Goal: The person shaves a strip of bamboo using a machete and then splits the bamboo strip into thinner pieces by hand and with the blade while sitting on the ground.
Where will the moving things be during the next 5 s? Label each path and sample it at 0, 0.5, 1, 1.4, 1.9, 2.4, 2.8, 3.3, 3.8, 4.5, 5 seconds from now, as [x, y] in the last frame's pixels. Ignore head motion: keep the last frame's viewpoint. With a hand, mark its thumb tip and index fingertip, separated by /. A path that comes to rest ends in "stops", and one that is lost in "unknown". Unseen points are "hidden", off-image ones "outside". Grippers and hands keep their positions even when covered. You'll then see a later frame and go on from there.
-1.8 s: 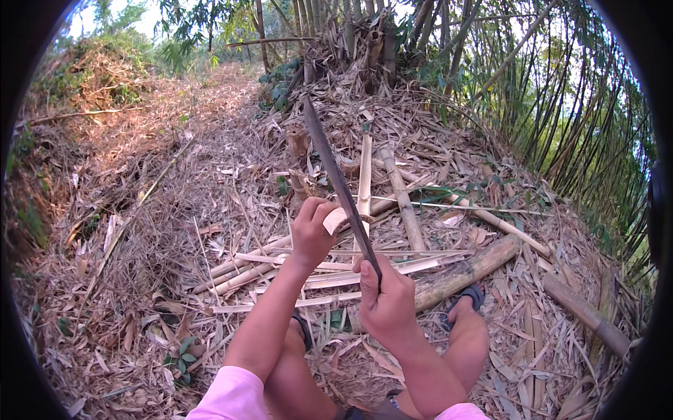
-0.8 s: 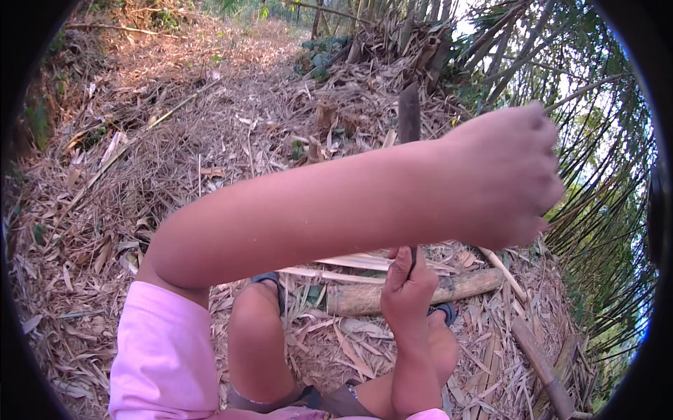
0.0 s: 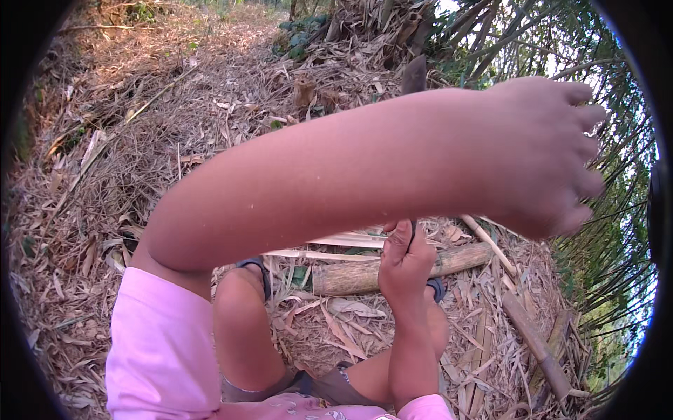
machete: [414, 78] [388, 177] [395, 164] [390, 171] [405, 189] [387, 182] [354, 212] [323, 224] [309, 224] [297, 220] [308, 210]
long split bamboo strip: hidden [347, 170] [362, 155] [355, 166] [380, 172] [352, 169] [341, 215] [326, 233] [320, 253] [307, 266] [318, 263]
left hand: [549, 195]/[541, 144] [476, 131]/[471, 102] [500, 126]/[495, 103] [505, 144]/[508, 114] [548, 167]/[556, 115] [468, 130]/[472, 97] [417, 156]/[433, 121] [363, 164]/[366, 131] [335, 168]/[336, 143] [320, 169]/[323, 149] [325, 171]/[331, 155]
right hand: [403, 219]/[388, 229] [385, 224]/[381, 228] [387, 204]/[383, 213] [381, 215]/[380, 222] [401, 217]/[391, 224] [377, 217]/[373, 225] [353, 251]/[355, 250] [326, 260]/[328, 252] [320, 259]/[327, 257] [305, 252]/[313, 249] [313, 246]/[317, 240]

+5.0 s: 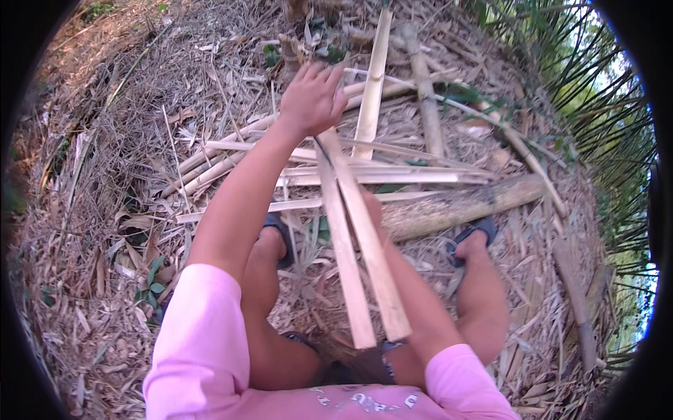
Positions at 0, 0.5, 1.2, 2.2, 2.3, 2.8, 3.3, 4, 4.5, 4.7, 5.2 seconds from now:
machete: [323, 152] [329, 99] [326, 35] [306, 33] [304, 46] [245, 20] [232, 21] [205, 54] [201, 54] [206, 52] [217, 45]
long split bamboo strip: [347, 220] [383, 158] [417, 1] outside outside outside [190, 0] [170, 63] [154, 55] [151, 52] [158, 40]
thick round bamboo pole section: [426, 94] [426, 94] [426, 94] [426, 94] [426, 94] [426, 94] [418, 83] [432, 78] [478, 33] outside hidden
left hand: [335, 100]/[340, 75] [358, 45]/[349, 39] outside outside [219, 24]/[229, 32] [265, 65]/[257, 67] [231, 85]/[219, 75] [227, 120]/[218, 122] [217, 114]/[209, 116] [221, 113]/[212, 116] [225, 113]/[220, 103]
right hand: [338, 200]/[341, 190] [342, 146]/[345, 135] [337, 60]/[346, 72] [315, 58]/[326, 73] [300, 58]/[312, 76] [265, 35]/[270, 50] [419, 132]/[439, 124] [425, 131]/[445, 127] [454, 58]/[481, 57] [453, 25]/[485, 17] unknown

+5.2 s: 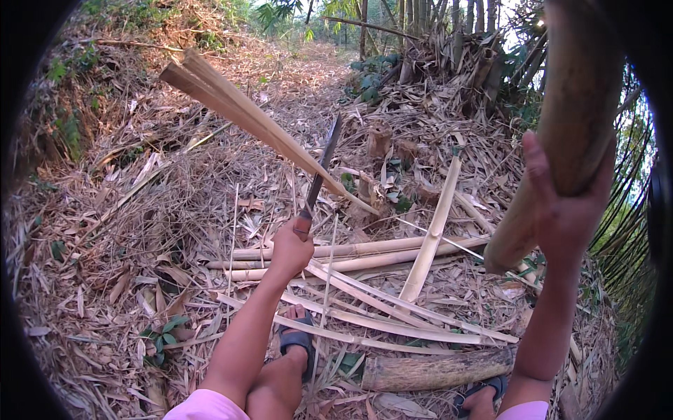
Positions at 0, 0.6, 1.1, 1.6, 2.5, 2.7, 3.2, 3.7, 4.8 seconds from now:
machete: [322, 171] [334, 171] [339, 186] [347, 169] [363, 173] [338, 167] [360, 180] [337, 172] [345, 182]
long split bamboo strip: [273, 136] [280, 134] [297, 128] [309, 115] [335, 113] [304, 112] [317, 118] [289, 118] [273, 160]
thick round bamboo pole section: [568, 131] [499, 74] [418, 161] [497, 98] [430, 143] [408, 160] [419, 172] [435, 199] [462, 286]
left hand: [309, 238]/[307, 226] [321, 242]/[319, 230] [328, 237]/[326, 227] [336, 231]/[336, 222] [348, 236]/[349, 223] [336, 215]/[337, 209] [343, 228]/[344, 221] [321, 231]/[323, 219] [337, 229]/[332, 227]
right hand: [530, 139]/[593, 111] [482, 118]/[526, 22] [453, 189]/[442, 146] [455, 84]/[487, 10] [421, 175]/[436, 126] [406, 178]/[408, 145] [425, 190]/[427, 153] [395, 133]/[421, 86] [452, 285]/[472, 287]

